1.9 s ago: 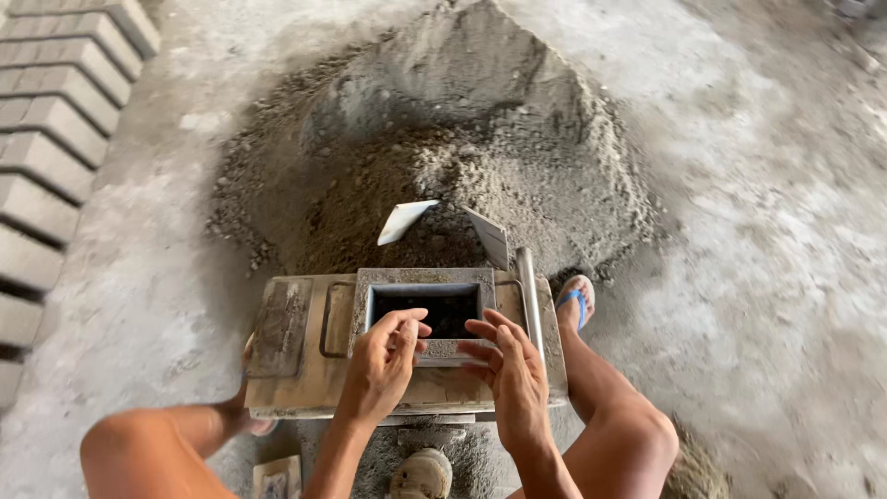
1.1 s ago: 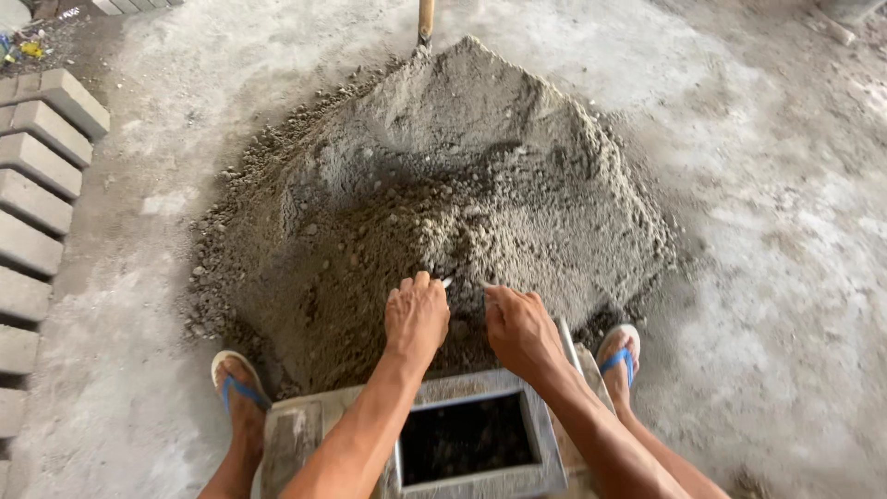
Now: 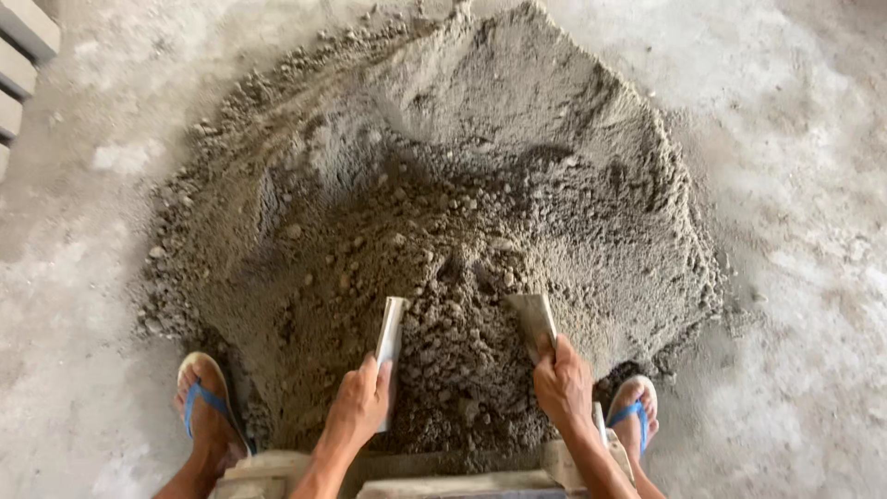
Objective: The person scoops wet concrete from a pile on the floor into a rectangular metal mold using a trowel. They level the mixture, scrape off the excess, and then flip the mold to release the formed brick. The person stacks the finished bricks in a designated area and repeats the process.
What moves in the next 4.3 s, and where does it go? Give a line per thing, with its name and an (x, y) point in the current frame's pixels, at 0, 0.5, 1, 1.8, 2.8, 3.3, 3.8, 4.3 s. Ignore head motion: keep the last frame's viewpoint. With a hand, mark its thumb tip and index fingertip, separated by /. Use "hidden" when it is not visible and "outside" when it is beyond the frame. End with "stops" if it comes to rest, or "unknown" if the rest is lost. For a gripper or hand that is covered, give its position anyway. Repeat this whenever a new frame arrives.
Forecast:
metal scoop plate: (389, 347) (398, 335) (389, 443) outside (333, 493) outside outside (404, 413)
metal scoop plate: (535, 327) (522, 332) (569, 435) outside (435, 452) outside outside (535, 471)
left hand: (391, 375)/(386, 373) (399, 384)/(395, 372) outside/(376, 479) outside outside outside outside (377, 479)/(388, 442)
right hand: (547, 348)/(545, 364) (526, 365)/(518, 382) (564, 485)/outside outside (451, 459)/(458, 459) outside outside outside/(569, 494)

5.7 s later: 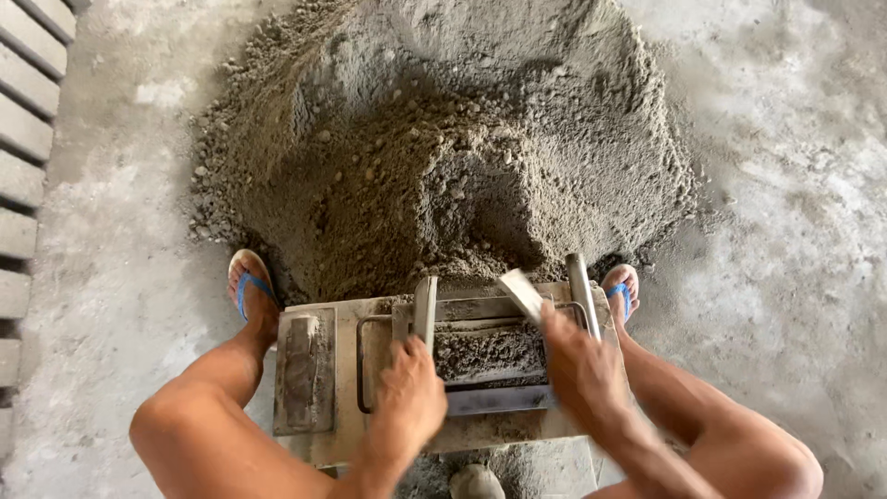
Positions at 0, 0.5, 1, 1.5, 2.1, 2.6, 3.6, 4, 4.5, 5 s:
metal scoop plate: (423, 316) (486, 325) (435, 285) (437, 296) (336, 376) (451, 198) (443, 225) stops
metal scoop plate: (525, 298) (480, 415) (470, 332) (540, 358) (609, 369) (490, 200) (504, 222) stops
left hand: (428, 387)/(415, 347) (450, 345)/(487, 329) (416, 340)/(416, 314) (419, 335)/(422, 303) (337, 412)/(326, 383) (444, 215)/(442, 210) (287, 337)/(294, 333) (219, 473)/(208, 471) outside (187, 385)/(186, 361)
right hand: (573, 349)/(550, 304) (524, 387)/(520, 399) (519, 348)/(492, 340) (596, 395)/(563, 360) (618, 406)/(612, 412) (507, 233)/(509, 227) (602, 308)/(594, 309) (159, 454)/(184, 449) outside (463, 319)/(463, 304)

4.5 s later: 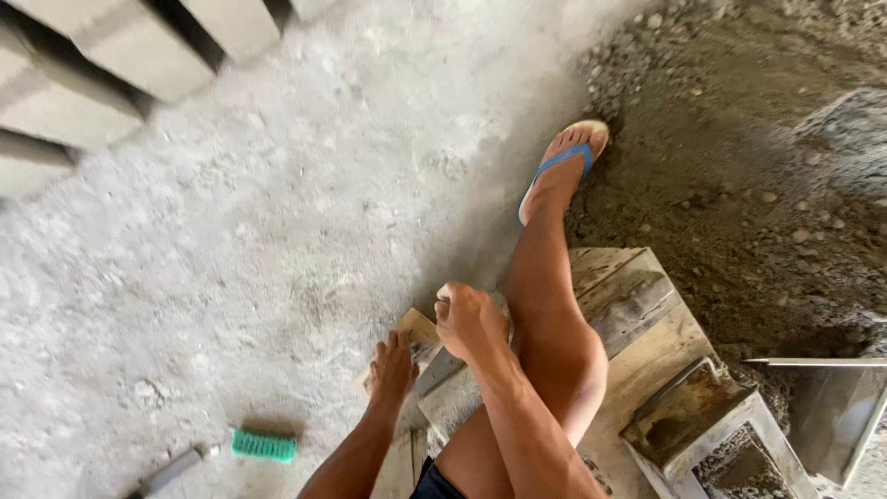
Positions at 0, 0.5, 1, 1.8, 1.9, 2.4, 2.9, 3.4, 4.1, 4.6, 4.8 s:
wooden tamper block with handle: (409, 347) hidden outside outside outside outside outside outside outside (718, 488) (722, 486)
left hand: (418, 374)/(407, 347) outside outside outside outside outside/(788, 482) outside/(798, 488) outside/(787, 484) outside/(782, 476) outside/(774, 475) outside/(784, 479)
right hand: (442, 313)/(443, 309) outside outside outside outside outside outside outside outside outside outside

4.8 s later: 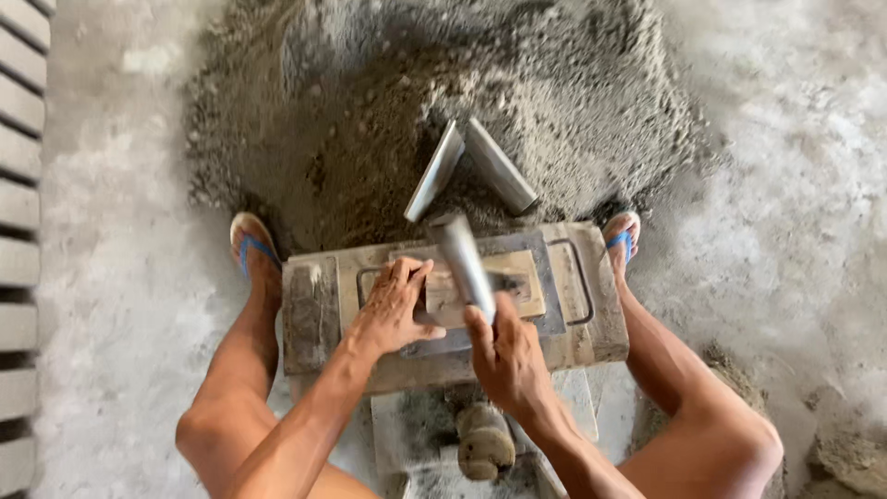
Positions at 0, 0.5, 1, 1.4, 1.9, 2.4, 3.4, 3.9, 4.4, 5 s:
steel rod: (484, 316) (500, 365) (565, 270) (556, 265) stops
wooden tamper block with handle: (468, 291) (455, 301) (467, 305) (469, 285) (207, 389) (311, 456) stops
wide flat metal trowel: hidden hidden hidden hidden hidden hidden hidden (826, 472) outside (826, 435)
left hand: (443, 346)/(428, 272) (435, 345)/(425, 277) (512, 318)/(497, 277) (498, 308)/(493, 273) (175, 440)/(130, 407) (242, 453)/(209, 446) (583, 292)/(550, 250) (847, 490)/(848, 459) outside (874, 381)/(865, 353)
right hand: (468, 316)/(469, 337) (497, 326)/(491, 360) (579, 285)/(578, 286) (536, 291)/(518, 265) (160, 430)/(130, 404) (207, 475)/(176, 464) (686, 327)/(673, 302) (770, 496)/outside outside (732, 430)/(742, 448)

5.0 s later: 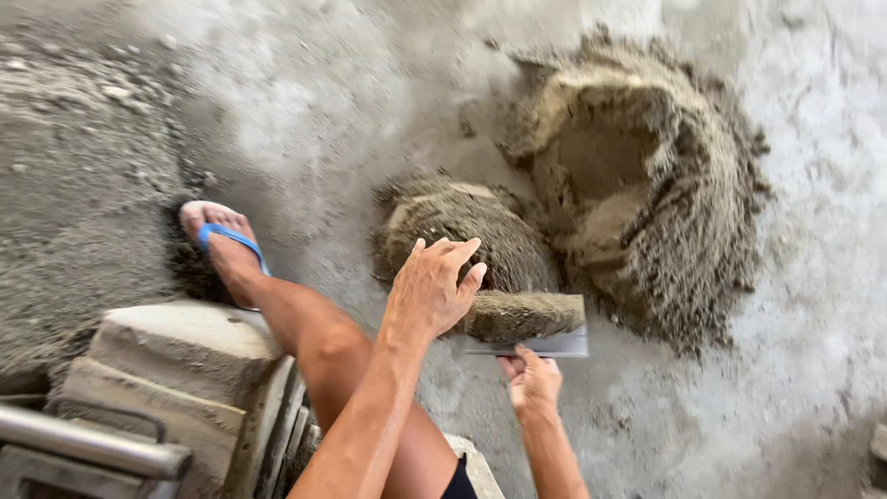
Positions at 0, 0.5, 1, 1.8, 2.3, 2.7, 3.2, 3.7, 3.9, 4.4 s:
wide flat metal trowel: (527, 328) (540, 279) (275, 415) (244, 416) (285, 316) (283, 347) (227, 403) (271, 397) (323, 351) (310, 316)
left hand: (485, 275)/(480, 250) (352, 308)/(349, 275) (182, 449)/(180, 413) (174, 456)/(166, 423) (177, 446)/(162, 415) (190, 444)/(177, 414) (136, 485)/(131, 446) (170, 466)/(162, 429) (197, 442)/(186, 408) (196, 437)/(178, 405)
right hand: (519, 354)/(537, 362) (540, 321)/(554, 323) (286, 439)/(302, 425) (245, 423)/(256, 368) (290, 323)/(294, 300) (286, 358)/(294, 330) (225, 423)/(253, 395) (280, 402)/(308, 389) (326, 356)/(357, 346) (315, 323)/(337, 303)

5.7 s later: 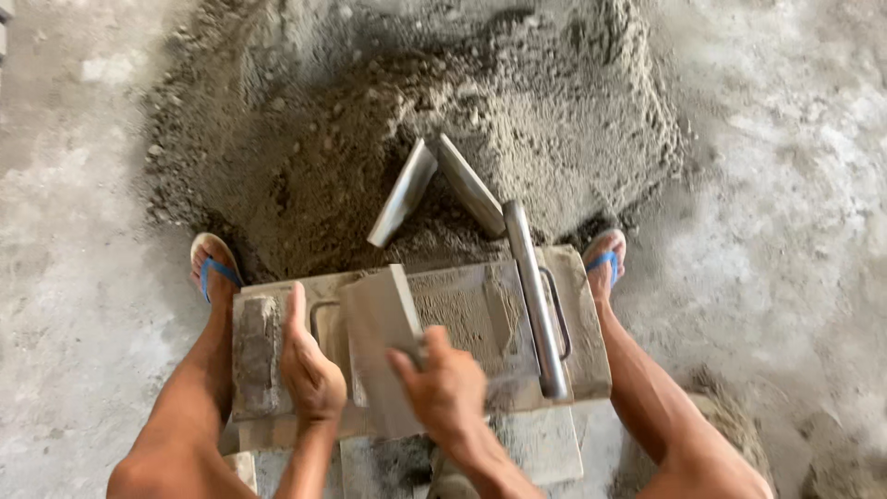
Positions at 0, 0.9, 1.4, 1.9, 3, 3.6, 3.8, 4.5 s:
wide flat metal trowel: (385, 349) (477, 291) (504, 334) (549, 335) outside hidden hidden hidden
dark press plate with handle: (259, 353) (259, 353) (259, 353) (259, 353) (259, 353) (256, 338) (262, 345) (452, 329)
left hand: (303, 337)/(300, 293) (380, 327)/(378, 287) (319, 347)/(320, 298) (386, 345)/(395, 298) (623, 350)/(620, 325) (288, 334)/(241, 354) (282, 337)/(247, 359) (478, 359)/(449, 315)
right hand: (401, 360)/(430, 357) (510, 296)/(509, 283) (491, 344)/(518, 337) (546, 341)/(590, 310) (699, 360)/(689, 362) (400, 370)/(402, 348) (477, 349)/(480, 329) (572, 329)/(558, 337)

